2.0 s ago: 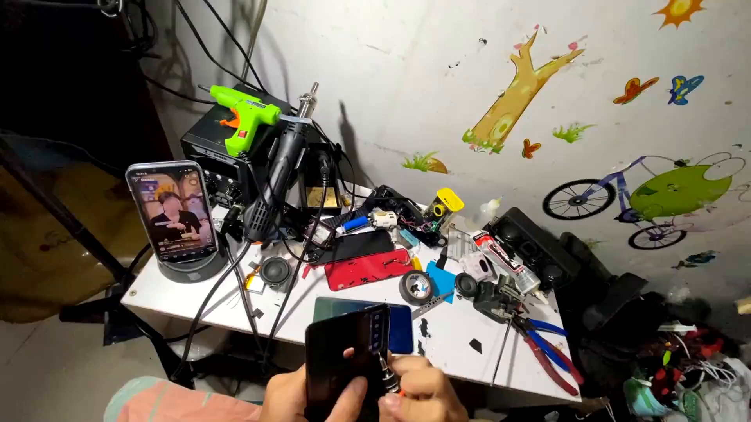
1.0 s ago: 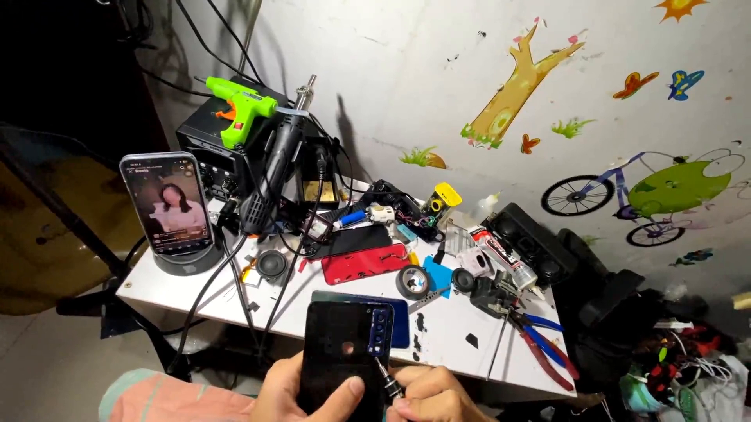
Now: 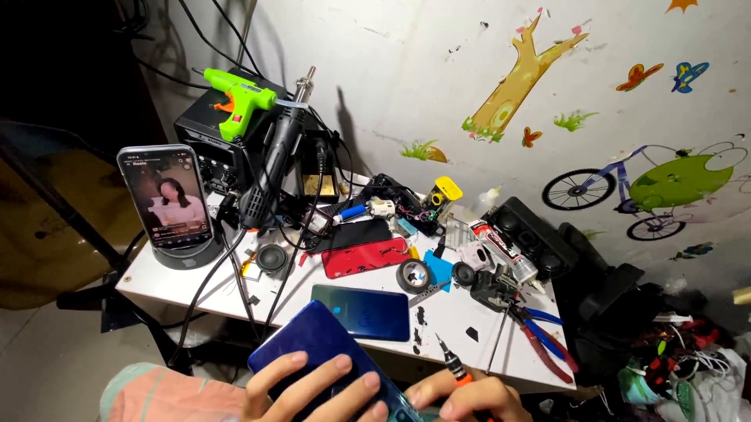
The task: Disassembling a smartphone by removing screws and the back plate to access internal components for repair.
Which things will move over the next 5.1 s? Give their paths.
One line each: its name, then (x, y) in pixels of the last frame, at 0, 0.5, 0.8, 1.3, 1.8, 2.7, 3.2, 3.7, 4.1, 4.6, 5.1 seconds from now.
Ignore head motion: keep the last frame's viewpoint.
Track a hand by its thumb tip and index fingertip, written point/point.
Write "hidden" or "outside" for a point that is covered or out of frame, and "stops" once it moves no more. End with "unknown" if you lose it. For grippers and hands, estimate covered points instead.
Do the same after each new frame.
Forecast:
blue-green smartphone with camera lenses: (331, 377) (320, 375) (265, 366) (231, 282) (293, 300) (370, 295) (351, 304) stops
blue-green phone back plate: (360, 313) (360, 313) (360, 313) (350, 313) (423, 289) (485, 318) (494, 334) (480, 346) (482, 348) (483, 356) (477, 359)
orange and black screwdriver: (461, 375) (453, 389) (534, 405) (375, 330) (454, 326) hidden hidden hidden (517, 372) (513, 376) (506, 377)
left hand: (372, 417)/(391, 394) (354, 405)/(367, 384) (261, 360)/(273, 345) (246, 286)/(189, 225) (298, 309)/(313, 274) (363, 307)/(388, 283) outside/(417, 386) (157, 212)/(153, 193) (115, 186)/(136, 180) (118, 192)/(112, 170) (152, 212)/(144, 185)
right hand: (451, 421)/(448, 416) (425, 406)/outside (515, 352)/(494, 345) (343, 342)/(356, 317) (425, 311)/(422, 288) (505, 303)/(455, 274) (512, 316)/(460, 281) (501, 326)/(455, 284) (500, 330)/(457, 285) (497, 342)/(463, 289) (487, 345)/(453, 296)

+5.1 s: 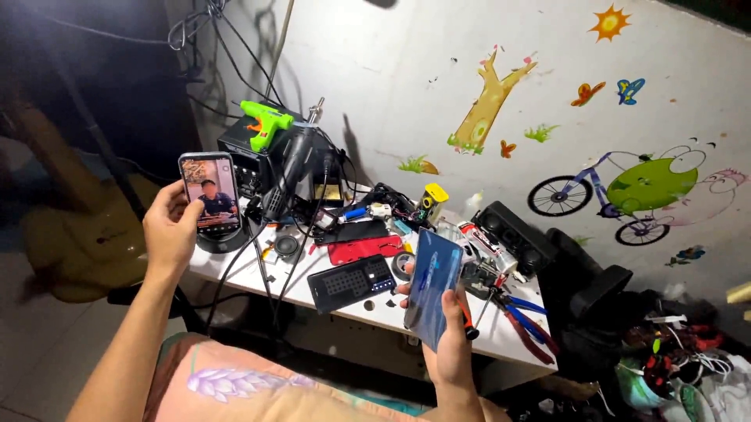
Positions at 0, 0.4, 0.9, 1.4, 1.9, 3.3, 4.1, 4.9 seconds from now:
blue-green phone back plate: (433, 288) (432, 288) (428, 288) (425, 290) (388, 296) (366, 343) (366, 350) (370, 351)
orange and black screwdriver: (467, 319) (464, 315) (460, 316) (456, 317) (423, 326) (433, 333) (415, 331) (436, 315)
clear plastic sleeve: hidden hidden hidden hidden hidden (368, 336) (368, 346) (374, 351)
left hand: (198, 201)/(193, 182) (184, 185)/(194, 185) (187, 190)/(194, 187) (201, 202)/(197, 190) (335, 276)/(355, 249) (377, 335)/(375, 285) (381, 339)/(382, 296) (379, 347)/(372, 345)
right hand: (448, 289)/(428, 260) (445, 289)/(426, 259) (441, 290)/(424, 257) (436, 292)/(422, 260) (379, 321)/(398, 293) (403, 319)/(404, 318) (385, 324)/(391, 310) (405, 297)/(407, 294)

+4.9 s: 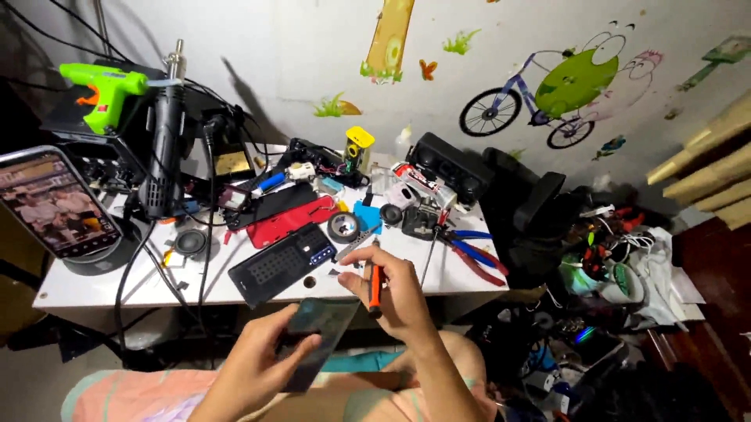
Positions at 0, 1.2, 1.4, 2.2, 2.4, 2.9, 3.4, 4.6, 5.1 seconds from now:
blue-green smartphone with camera lenses: (283, 264) (283, 264) (283, 264) (283, 264) (283, 264) (283, 263) (356, 181) (328, 209) (328, 208)
blue-green phone back plate: (312, 342) (373, 259) (452, 251) (377, 301) (280, 243) (138, 227) (206, 223) (263, 224) (268, 223)
orange and black screwdriver: (375, 285) (467, 263) (542, 268) (443, 255) (435, 252) (273, 310) (418, 250) (355, 297) (354, 298)
clear plastic sleeve: (317, 340) (277, 297) (247, 316) (194, 324) (181, 326) (149, 330) hidden (270, 319) (274, 318)
left hand: (320, 335)/(314, 333) (270, 314)/(287, 291) (262, 296)/(284, 256) (356, 302)/(353, 315) (257, 265)/(263, 251) (117, 250)/(141, 233) (195, 245)/(209, 241) (253, 240)/(276, 233) (260, 240)/(279, 237)
right hand: (337, 275)/(340, 270) (437, 239)/(434, 241) (512, 236)/(509, 252) (410, 250)/(420, 271) (401, 236)/(396, 231) (278, 296)/(255, 298) (398, 215)/(406, 217) (320, 262)/(323, 254) (321, 264)/(328, 267)

